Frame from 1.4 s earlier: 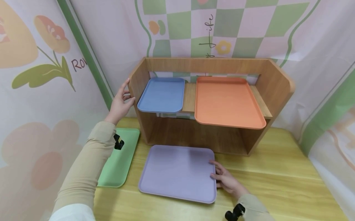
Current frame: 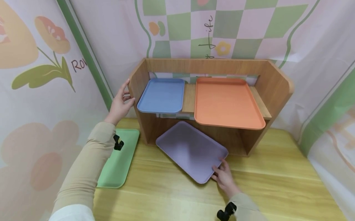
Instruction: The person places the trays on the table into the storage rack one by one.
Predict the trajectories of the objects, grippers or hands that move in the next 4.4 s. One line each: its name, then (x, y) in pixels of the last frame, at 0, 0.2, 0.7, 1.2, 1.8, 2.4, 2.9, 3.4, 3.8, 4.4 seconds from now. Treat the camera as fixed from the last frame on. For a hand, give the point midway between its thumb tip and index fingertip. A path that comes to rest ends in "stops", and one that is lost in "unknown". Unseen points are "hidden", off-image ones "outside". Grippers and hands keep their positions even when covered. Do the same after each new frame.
purple tray: (191, 150) (189, 150) (185, 148) (182, 144) (179, 143) (178, 142) (177, 143) (174, 143) (173, 143) (170, 140)
right hand: (223, 162) (221, 163) (214, 163) (206, 162) (195, 163) (196, 162) (208, 157) (204, 161) (202, 162) (196, 159)

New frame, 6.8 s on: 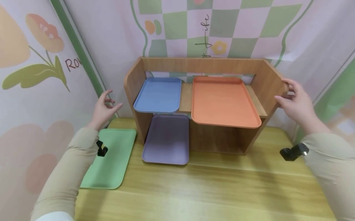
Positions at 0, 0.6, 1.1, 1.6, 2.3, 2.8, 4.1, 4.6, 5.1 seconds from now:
green tray: (111, 158) (111, 158) (111, 158) (112, 157) (115, 157) (119, 158) hidden (113, 163) (120, 166)
left hand: (125, 97) (107, 145) (106, 156) (108, 164) (113, 166) (108, 167) unknown

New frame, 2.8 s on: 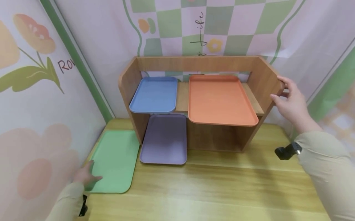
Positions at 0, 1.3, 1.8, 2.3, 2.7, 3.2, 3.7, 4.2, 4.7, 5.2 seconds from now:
green tray: (114, 160) hidden (105, 166) (111, 170) (139, 167) (162, 167) (194, 157) (214, 156) (218, 157) (221, 154)

